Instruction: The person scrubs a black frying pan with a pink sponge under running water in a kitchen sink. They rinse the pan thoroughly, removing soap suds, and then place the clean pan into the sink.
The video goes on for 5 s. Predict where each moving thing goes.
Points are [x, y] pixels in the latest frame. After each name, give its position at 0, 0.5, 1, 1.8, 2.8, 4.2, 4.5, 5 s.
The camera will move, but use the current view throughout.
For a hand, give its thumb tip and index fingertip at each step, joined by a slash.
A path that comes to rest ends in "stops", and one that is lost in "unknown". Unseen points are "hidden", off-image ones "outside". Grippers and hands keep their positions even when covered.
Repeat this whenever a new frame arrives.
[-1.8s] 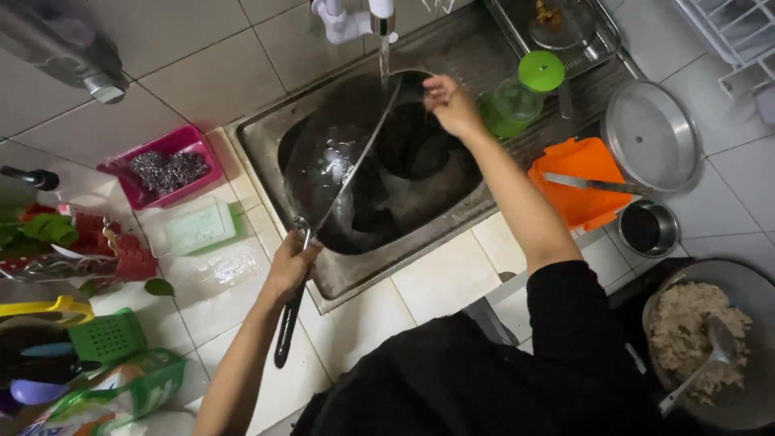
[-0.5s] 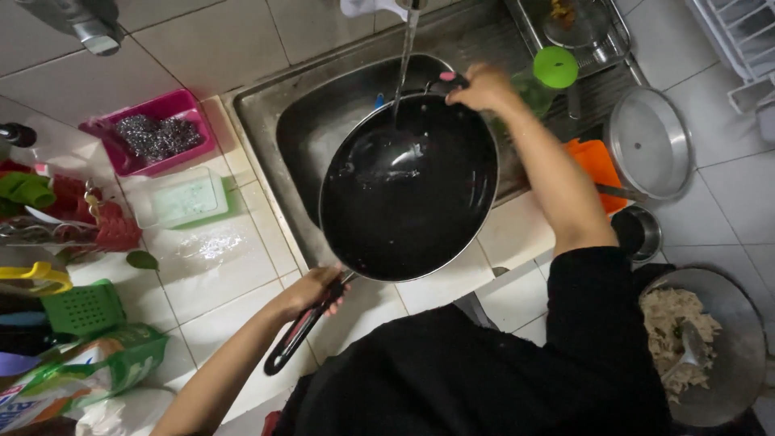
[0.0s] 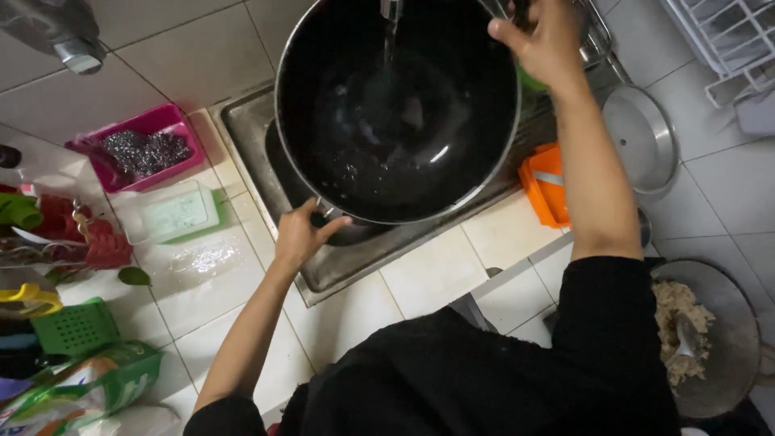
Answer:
black frying pan: [397, 107] [366, 153] [360, 155] [363, 172] [375, 171] [369, 166] [366, 169] [352, 144]
left hand: [348, 222]/[325, 203] [321, 248]/[309, 250] [324, 251]/[316, 253] [342, 265]/[335, 270] [345, 260]/[333, 261] [337, 256]/[325, 260] [339, 261]/[328, 263] [298, 230]/[284, 237]
right hand: [491, 22]/[513, 5] [354, 137]/[361, 139] [360, 245]/[353, 218] [315, 198]/[299, 165] [295, 150]/[286, 144] [395, 171]/[400, 139] [420, 182]/[415, 147] [419, 102]/[422, 90]

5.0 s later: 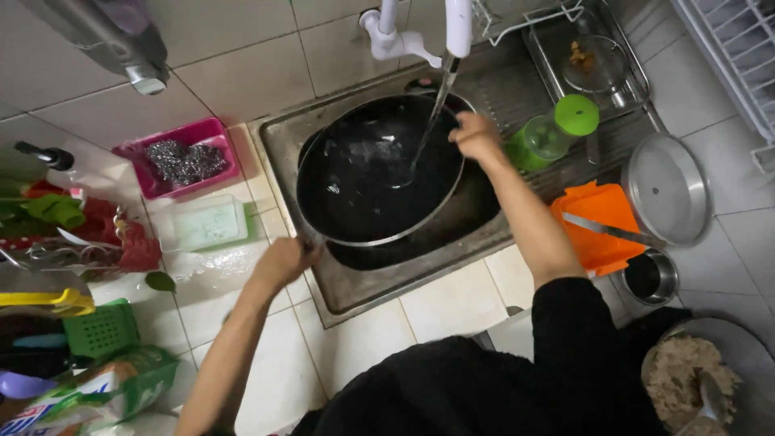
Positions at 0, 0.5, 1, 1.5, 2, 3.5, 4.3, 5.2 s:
black frying pan: [380, 171] [400, 171] [385, 158] [392, 173] [358, 154] [488, 119] [466, 153] [443, 163]
left hand: [321, 252]/[306, 257] [334, 248]/[320, 249] [327, 257]/[314, 246] [314, 268]/[303, 253] [278, 237]/[269, 218] [409, 184]/[411, 165] [419, 192]/[381, 182] [404, 173]/[376, 178]
right hand: [449, 133]/[453, 122] [472, 126]/[479, 116] [455, 95]/[448, 92] [457, 132]/[468, 133] [433, 107]/[439, 107] [599, 155]/[613, 113] [550, 203]/[565, 170] [507, 233]/[521, 209]

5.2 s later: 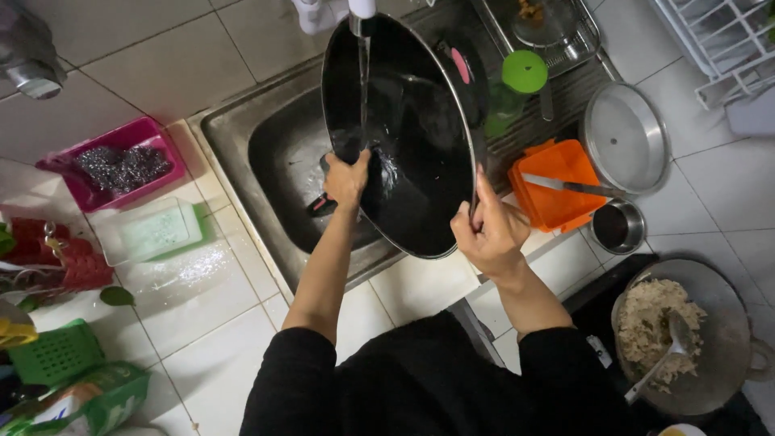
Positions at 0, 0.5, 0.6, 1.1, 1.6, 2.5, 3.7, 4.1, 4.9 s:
black frying pan: [401, 136] [401, 136] [399, 138] [400, 137] [398, 135] [428, 131] [359, 161] [346, 162] [331, 164]
left hand: [367, 151]/[340, 160] [362, 150]/[340, 159] [361, 145]/[339, 156] [364, 154]/[338, 157] [365, 147]/[339, 147] [349, 146]/[338, 149] [310, 249]/[300, 234] [322, 245]/[311, 205] [313, 259]/[304, 259]
right hand: [468, 200]/[478, 173] [469, 201]/[481, 174] [468, 204]/[481, 177] [469, 206]/[481, 182] [472, 213]/[483, 190] [498, 201]/[522, 171] [369, 67]/[364, 66] [320, 94]/[298, 100] [340, 74]/[332, 71]

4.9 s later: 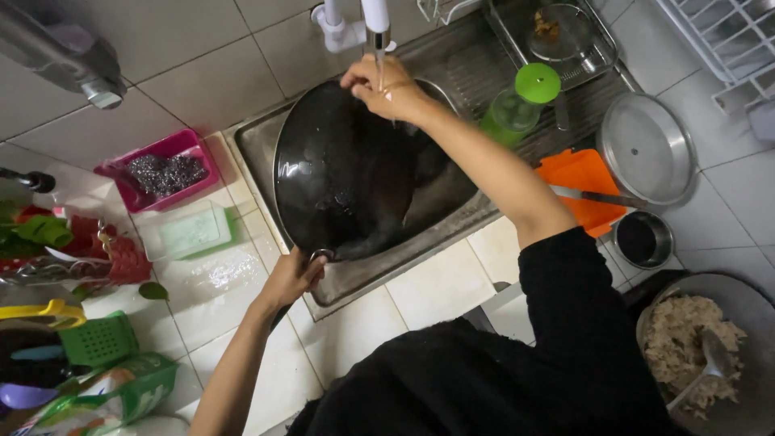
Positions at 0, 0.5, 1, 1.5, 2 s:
black frying pan: [344, 170] [348, 174] [331, 186] [302, 210] [292, 196]
left hand: [325, 258]/[317, 258] [327, 263]/[321, 252] [306, 282]/[302, 286] [285, 302]/[282, 327] [288, 288]/[287, 300]
right hand: [352, 88]/[345, 85] [344, 113]/[336, 141] [382, 104]/[390, 102] [391, 78]/[397, 58] [399, 13]/[391, 12]

